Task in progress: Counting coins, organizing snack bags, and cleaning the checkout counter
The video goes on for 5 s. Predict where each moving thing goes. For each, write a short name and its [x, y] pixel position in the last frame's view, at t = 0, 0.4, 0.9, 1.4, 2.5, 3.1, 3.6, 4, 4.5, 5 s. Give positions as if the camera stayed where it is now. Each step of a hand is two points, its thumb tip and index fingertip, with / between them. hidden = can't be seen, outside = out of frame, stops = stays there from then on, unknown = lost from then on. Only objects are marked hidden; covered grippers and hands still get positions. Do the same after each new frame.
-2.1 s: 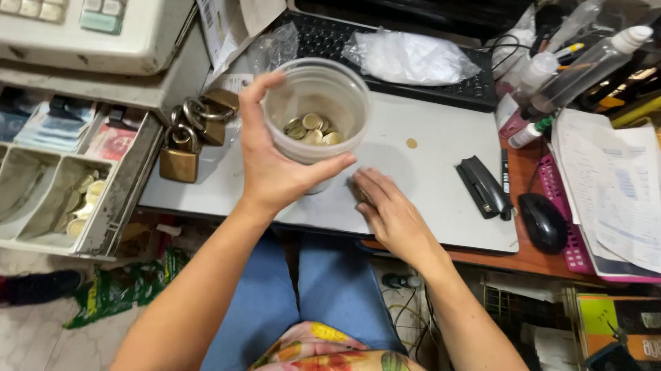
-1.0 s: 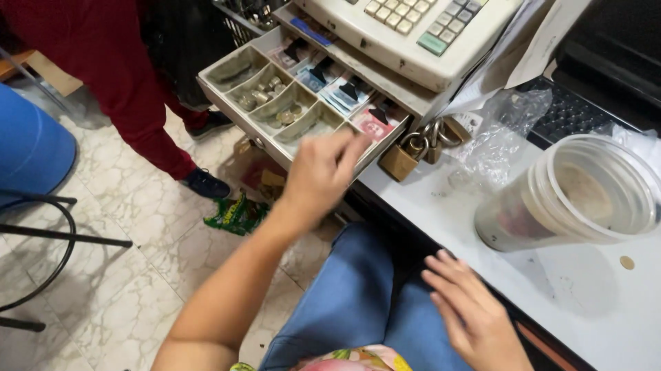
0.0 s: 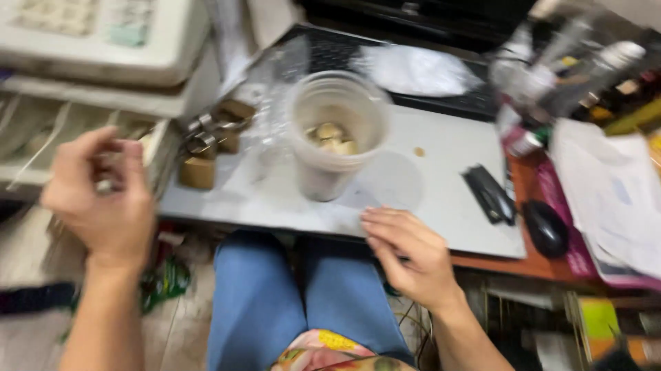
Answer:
green Supercoco bag: hidden hidden hidden hidden [109, 166] [53, 299] [111, 343] [98, 308] [62, 355] [142, 216]
green Supercoco bag: hidden hidden hidden hidden hidden [122, 246] [119, 261] [118, 270] [116, 281] [144, 157]
left hand: [127, 137]/[111, 134] [220, 288]/[218, 279] [144, 256]/[148, 256] [177, 171]/[182, 169] [102, 195]/[102, 195] [102, 267]/[96, 278] [56, 341]/[104, 320] [97, 323]/[94, 317] [107, 321]/[50, 290] [143, 176]/[154, 174]
right hand: [369, 238]/[362, 229] [193, 322]/[183, 317] [125, 256]/[124, 254] [130, 230]/[131, 227] [135, 225]/[136, 219] [167, 240]/[167, 230] [139, 332]/[136, 330] [118, 261]/[132, 268] [127, 288]/[126, 288] [90, 234]/[85, 228]

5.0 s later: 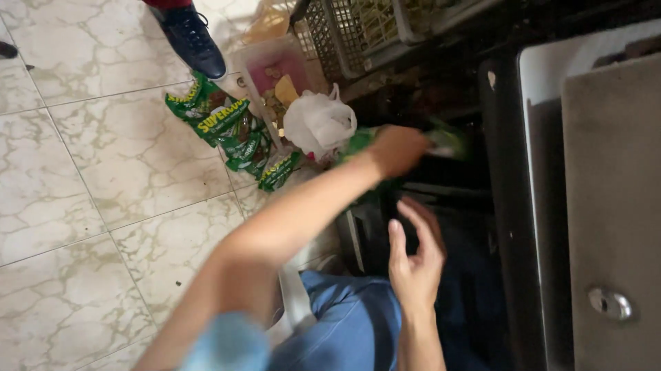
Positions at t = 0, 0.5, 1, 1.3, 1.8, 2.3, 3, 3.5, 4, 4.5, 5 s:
green Supercoco bag: [362, 160] [337, 161] [303, 195] [284, 213] [339, 219] [340, 146] [317, 202] [315, 223] [251, 214] [288, 168] outside
white plastic bag with red print: [320, 122] [320, 122] [318, 134] [326, 149] [381, 141] [406, 125] [400, 147] [352, 140] [401, 138] [402, 138] hidden
left hand: [414, 148]/[419, 155] [419, 141]/[420, 147] [314, 156]/[317, 154] [325, 158]/[318, 161] [374, 164]/[363, 164] [397, 111]/[387, 128] [368, 167]/[368, 167] [337, 137]/[317, 112] [276, 155]/[269, 163] [296, 182]/[295, 181] [422, 368]/[406, 361]
right hand: [399, 222]/[398, 205] [395, 239]/[389, 225] [367, 238]/[362, 225] [354, 199]/[384, 178] [381, 181]/[387, 162] [398, 246]/[390, 229] [377, 186]/[400, 135] [356, 142]/[370, 128] [366, 149]/[374, 133] [303, 220]/[315, 190] outside/[423, 350]

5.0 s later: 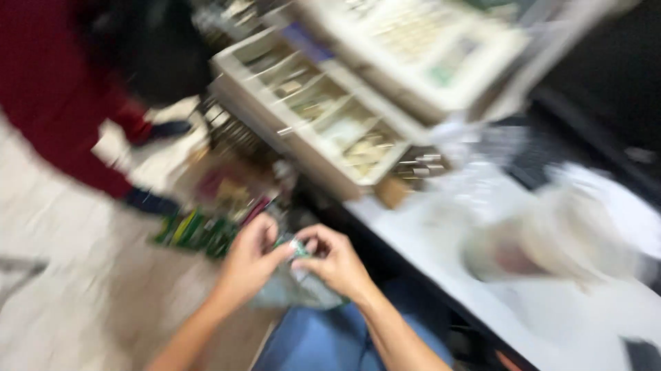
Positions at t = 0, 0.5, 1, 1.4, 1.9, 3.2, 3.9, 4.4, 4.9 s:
clear plastic cup: [547, 242] [547, 242] [563, 250] outside outside outside outside stops
green Supercoco bag: [294, 276] [417, 315] [502, 148] [513, 201] [557, 222] [555, 181] [530, 215] [561, 173] [579, 205]
left hand: [294, 247]/[273, 243] [384, 283]/[402, 290] [640, 94]/[660, 118] outside outside outside/[643, 123] [646, 216]/[654, 231] [577, 175]/[599, 178] [642, 148]/[611, 151]
right hand: [292, 267]/[297, 241] [474, 317]/[482, 320] [514, 262]/[596, 245] outside outside outside outside outside outside

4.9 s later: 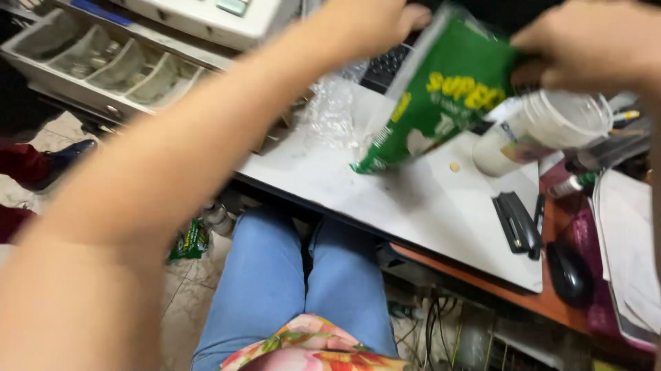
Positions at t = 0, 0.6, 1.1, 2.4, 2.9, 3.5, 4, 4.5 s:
green Supercoco bag: [439, 95] [423, 139] [423, 139] [423, 139] [423, 139] [481, 110] [446, 105] [439, 104]
crumpled clear plastic wrap: [333, 108] [305, 190] [195, 260] hidden hidden hidden hidden hidden
left hand: [428, 15]/[416, 28] [293, 200]/[302, 200] [184, 247]/[174, 243] [200, 278]/[199, 279] [211, 209]/[211, 204] [461, 123]/[451, 104] [444, 74]/[457, 72] [407, 71]/[407, 66]
right hand: [523, 83]/[527, 75] [315, 194]/[296, 157] [189, 249]/[185, 240] [182, 172]/[187, 167] [256, 195]/[251, 181] [486, 114]/[490, 85] [456, 94]/[460, 89] [490, 109]/[497, 113]

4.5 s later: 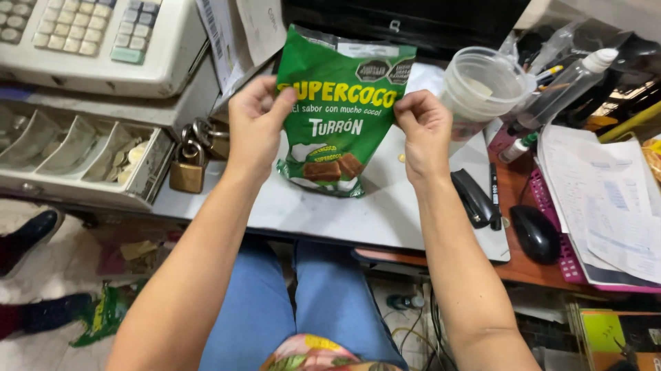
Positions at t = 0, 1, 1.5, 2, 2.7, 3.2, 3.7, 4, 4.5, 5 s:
green Supercoco bag: [339, 115] [336, 147] [344, 168] [346, 166] [345, 174] [344, 168] [339, 169] [334, 177] [328, 180] [328, 173]
black stapler: [474, 199] [474, 199] [474, 199] [456, 184] [380, 130] [370, 131] [368, 131] [347, 121] [335, 126] [337, 129]
left hand: [296, 91]/[295, 86] [322, 123]/[317, 126] [343, 184]/[338, 165] [356, 155]/[352, 155] [353, 155]/[346, 157] [358, 180]/[358, 126] [351, 187]/[326, 153] [318, 167]/[317, 167] [323, 158]/[321, 155] [335, 175]/[322, 163]
right hand: [396, 106]/[401, 109] [374, 132]/[380, 111] [350, 164]/[350, 164] [441, 198]/[455, 168] [370, 129]/[401, 92] [367, 97]/[379, 105] [358, 99]/[371, 105] [330, 103]/[349, 105] [320, 107]/[333, 106] [330, 96]/[337, 109]

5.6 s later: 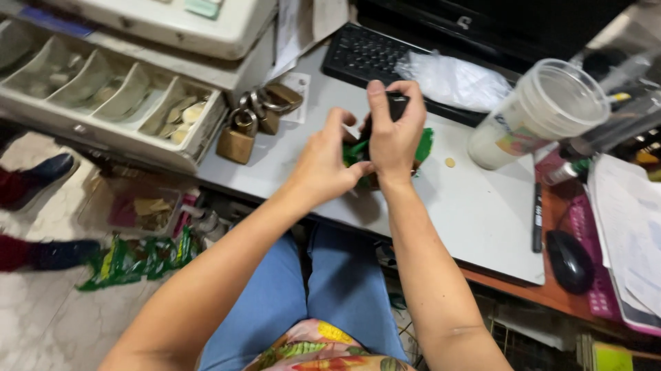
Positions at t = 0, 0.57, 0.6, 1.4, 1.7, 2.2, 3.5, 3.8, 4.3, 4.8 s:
green Supercoco bag: [377, 157] [382, 147] [382, 147] [382, 147] [382, 147] [382, 147] [382, 147] [382, 147] [382, 147] [389, 151]
black stapler: [384, 113] [418, 36] [398, 44] [367, 106] stops
bunch of brass padlocks: [254, 120] [271, 111] [271, 110] [258, 223] [153, 307] hidden hidden hidden [225, 208] [225, 208]
black marker: [537, 217] [537, 217] [537, 217] [537, 217] [537, 217] [537, 217] [537, 217] [542, 220] [469, 228] [496, 201]
left hand: [371, 169]/[352, 124] [279, 95]/[241, 101] [280, 96]/[242, 99] [242, 194]/[231, 180] [162, 301]/[162, 280] [115, 258]/[116, 242] [293, 271]/[295, 254] [396, 280]/[398, 262] [436, 253]/[423, 247] [393, 148]/[369, 133]
right hand: [373, 84]/[381, 95] [396, 22]/[410, 24] [374, 26]/[391, 25] [254, 201]/[239, 189] [175, 295]/[176, 281] [142, 259]/[132, 248] [397, 228]/[393, 219] [530, 218]/[547, 212] [449, 230]/[467, 220] [488, 184]/[493, 190]

